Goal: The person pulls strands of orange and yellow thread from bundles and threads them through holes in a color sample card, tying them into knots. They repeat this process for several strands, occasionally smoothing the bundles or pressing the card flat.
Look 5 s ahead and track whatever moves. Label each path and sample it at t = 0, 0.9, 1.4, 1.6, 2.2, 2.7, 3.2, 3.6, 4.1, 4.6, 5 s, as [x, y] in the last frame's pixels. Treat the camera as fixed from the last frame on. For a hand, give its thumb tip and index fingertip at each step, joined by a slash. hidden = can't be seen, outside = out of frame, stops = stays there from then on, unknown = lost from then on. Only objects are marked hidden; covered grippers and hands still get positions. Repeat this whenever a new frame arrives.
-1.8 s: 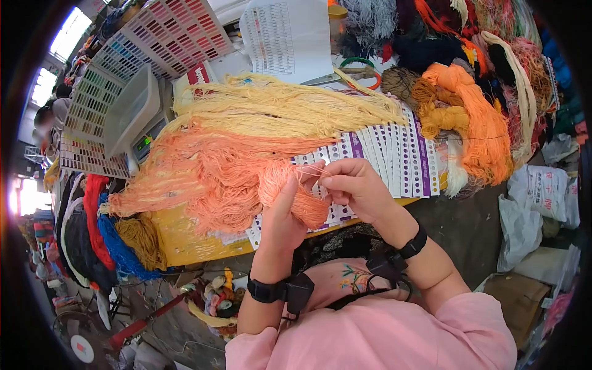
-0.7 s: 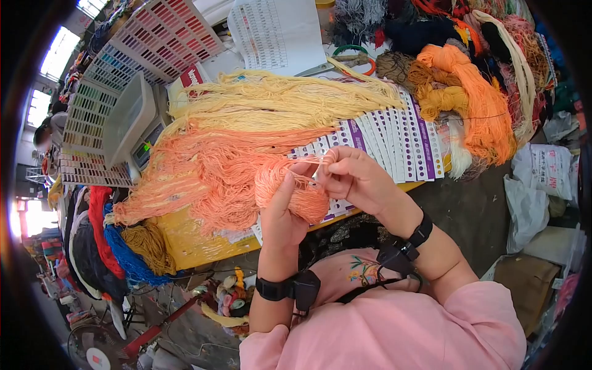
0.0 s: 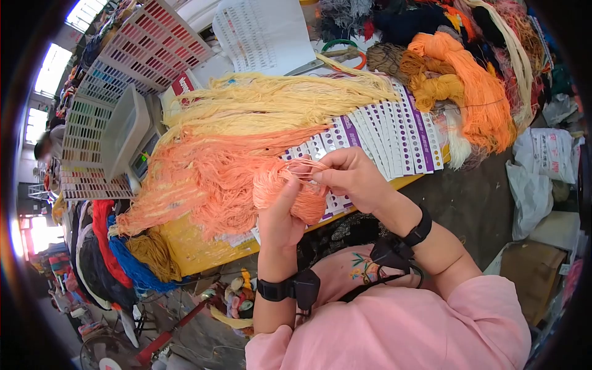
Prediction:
peach thread skein: [265, 186] [261, 149] [288, 135] [289, 134] [293, 136] [222, 163] [266, 174] [266, 182] stops
peach thread strand: [309, 166] [438, 99] [404, 107] [398, 108] [402, 108] [313, 125] hidden hidden hidden hidden hidden
peach thread strand: hidden hidden hidden hidden hidden hidden [308, 171] [316, 178] [310, 185] stops
left hand: [288, 176]/[300, 163] [304, 121]/[305, 121] [346, 124]/[347, 127] [348, 122]/[349, 125] [343, 125]/[345, 121] [189, 142]/[196, 136] [287, 167]/[316, 155] [308, 182]/[312, 166] [300, 184]/[304, 173] [298, 186]/[306, 174] [303, 185]/[310, 177]
right hand: [317, 175]/[315, 181] [379, 102]/[379, 103] [356, 131]/[356, 115] [357, 132]/[357, 119] [360, 123]/[359, 115] [351, 130]/[354, 117] [323, 172]/[319, 176] [331, 179]/[327, 184] [325, 185]/[320, 192] [323, 182]/[318, 188] [318, 190]/[315, 193]

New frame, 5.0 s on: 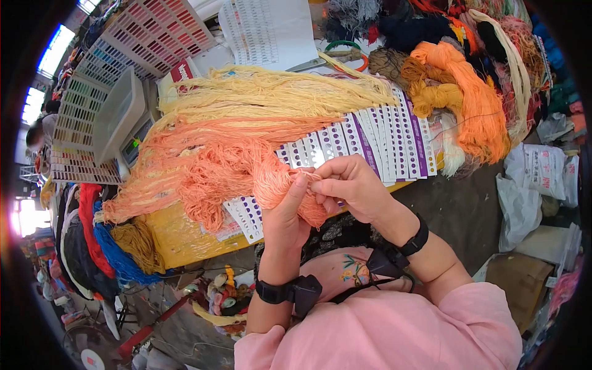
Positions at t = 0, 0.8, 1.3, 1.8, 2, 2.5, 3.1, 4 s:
peach thread skein: [262, 173] [269, 172] [232, 190] [300, 131] [296, 132] [300, 132] [280, 138] [279, 176]
peach thread strand: [310, 176] [320, 173] [392, 120] [433, 100] [425, 103] [420, 108] [329, 114] hidden
left hand: [301, 178]/[309, 170] [306, 174]/[309, 163] [147, 188]/[151, 185] [361, 122]/[361, 123] [358, 126]/[358, 126] [351, 117]/[352, 116] [256, 98]/[262, 94] [304, 161]/[324, 149]
right hand: [316, 184]/[313, 187] [324, 182]/[325, 183] [504, 102]/[503, 105] [372, 113]/[373, 113] [372, 117]/[375, 114] [364, 127]/[368, 116] [360, 129]/[364, 115] [340, 163]/[338, 169]

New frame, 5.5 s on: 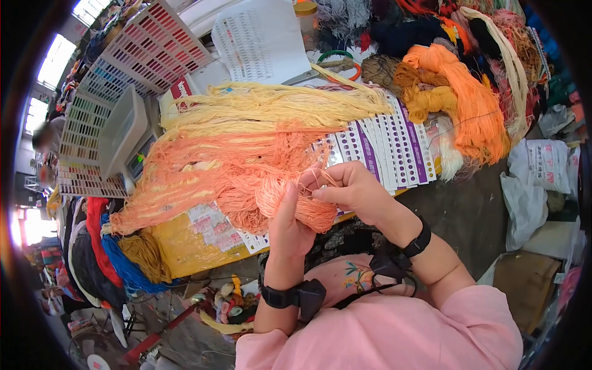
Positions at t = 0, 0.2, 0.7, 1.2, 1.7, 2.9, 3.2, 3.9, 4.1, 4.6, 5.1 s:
peach thread skein: [276, 196] [275, 195] [223, 207] [294, 141] [301, 141] [225, 174] [273, 182] [262, 203] [265, 203] stops
peach thread strand: [319, 178] [321, 177] [372, 141] [436, 116] [422, 122] [314, 132] hidden hidden hidden hidden hidden
left hand: [287, 183]/[316, 169] [296, 183]/[316, 169] [152, 216]/[155, 207] [354, 127]/[357, 127] [359, 131]/[360, 127] [186, 145]/[195, 137] [291, 162]/[314, 152] [295, 190]/[314, 178] [297, 189]/[316, 178] [306, 192]/[315, 178] [303, 193]/[313, 182]
right hand: [316, 189]/[315, 193] [320, 189]/[322, 193] [505, 117]/[504, 120] [379, 121]/[380, 121] [366, 140]/[369, 123] [360, 138]/[365, 124] [338, 164]/[338, 164] [330, 186]/[323, 192] [324, 190]/[319, 197] [329, 187]/[320, 189] [325, 187]/[318, 192]

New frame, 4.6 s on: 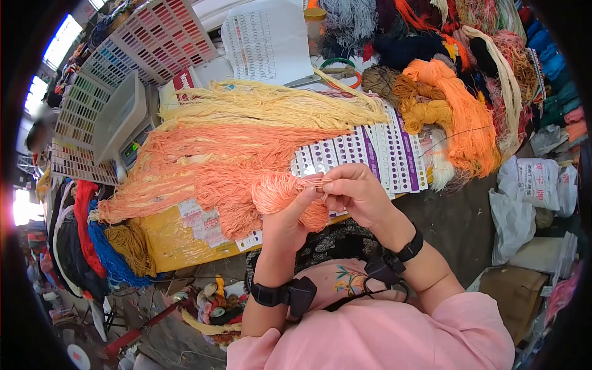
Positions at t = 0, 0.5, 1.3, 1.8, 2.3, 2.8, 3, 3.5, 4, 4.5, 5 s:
peach thread skein: [266, 192] [267, 193] [270, 189] [275, 176] [209, 190] [301, 143] [305, 139] [315, 137] [269, 141] [276, 170] [267, 186]
peach thread strand: [316, 182] [311, 182] [316, 182] [340, 165] [400, 142] [429, 131] [420, 129] [418, 131] [330, 129] hidden hidden
left hand: [306, 187]/[315, 175] [303, 188]/[313, 179] [296, 178]/[307, 173] [288, 172]/[295, 175] [161, 160]/[169, 152] [368, 137]/[368, 139] [367, 135]/[366, 134] [356, 122]/[360, 121] [243, 104]/[248, 101] [301, 154]/[318, 150] [305, 184]/[318, 172]
right hand: [329, 183]/[320, 184] [325, 183]/[318, 188] [317, 197]/[316, 198] [378, 159]/[376, 165] [496, 115]/[493, 109] [382, 131]/[385, 129] [374, 140]/[377, 130] [378, 138]/[377, 131] [368, 144]/[374, 128] [357, 153]/[359, 150] [324, 187]/[318, 192]

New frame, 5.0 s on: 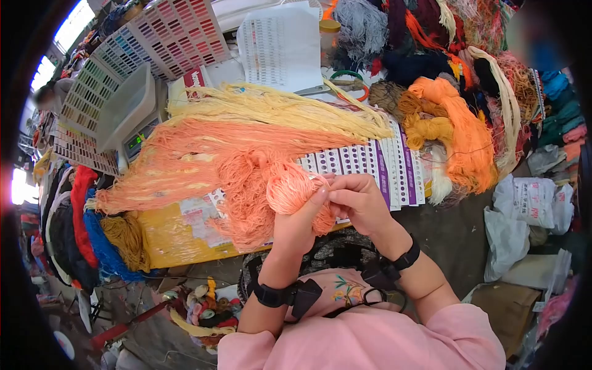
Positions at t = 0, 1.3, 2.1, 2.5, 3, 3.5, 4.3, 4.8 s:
peach thread skein: [278, 187] [281, 188] [294, 187] [300, 181] [219, 215] [316, 139] [323, 142] [333, 144]
peach thread strand: hidden [321, 184] [345, 181] [350, 181] [389, 169] [439, 148] [432, 152] [431, 154]
left hand: [315, 188]/[327, 177] [298, 184]/[327, 175] [320, 184]/[331, 171] [326, 180]/[334, 170] [153, 191]/[158, 186] [377, 144]/[377, 142] [378, 144]/[379, 143] [372, 144]/[371, 145]
right hand: [333, 192]/[327, 196] [340, 179]/[335, 189] [341, 189]/[335, 194] [346, 190]/[347, 195] [499, 158]/[498, 163] [395, 141]/[396, 141] [385, 156]/[388, 145] [387, 154]/[390, 144]

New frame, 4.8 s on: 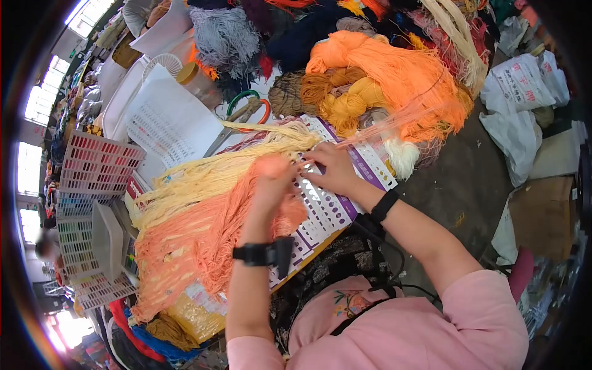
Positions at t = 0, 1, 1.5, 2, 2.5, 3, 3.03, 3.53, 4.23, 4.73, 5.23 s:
peach thread skein: [250, 199] [205, 292] [207, 295] [206, 301] [209, 301] [216, 301] [216, 301] [220, 294] [225, 287] [227, 268] [214, 242]
peach thread strand: hidden [232, 281] [232, 289] [229, 290] [235, 286] [246, 290] [247, 290] [253, 281] [251, 271] [316, 201] [408, 103]
left hand: [289, 171]/[291, 169] [213, 286]/[232, 265] [218, 291]/[234, 276] [218, 298]/[232, 287] [220, 300]/[235, 285] [222, 304]/[244, 276] [222, 304]/[243, 276] [237, 291]/[243, 270] [234, 279]/[247, 261] [173, 292]/[169, 281] [237, 196]/[241, 189]
right hand: [312, 170]/[310, 157] [242, 278]/[243, 282] [241, 291]/[240, 291] [240, 291]/[239, 293] [248, 280]/[244, 282] [245, 301]/[247, 304] [245, 301]/[248, 304] [251, 295]/[250, 299] [261, 281]/[265, 284] [423, 129]/[423, 137] [342, 127]/[342, 126]

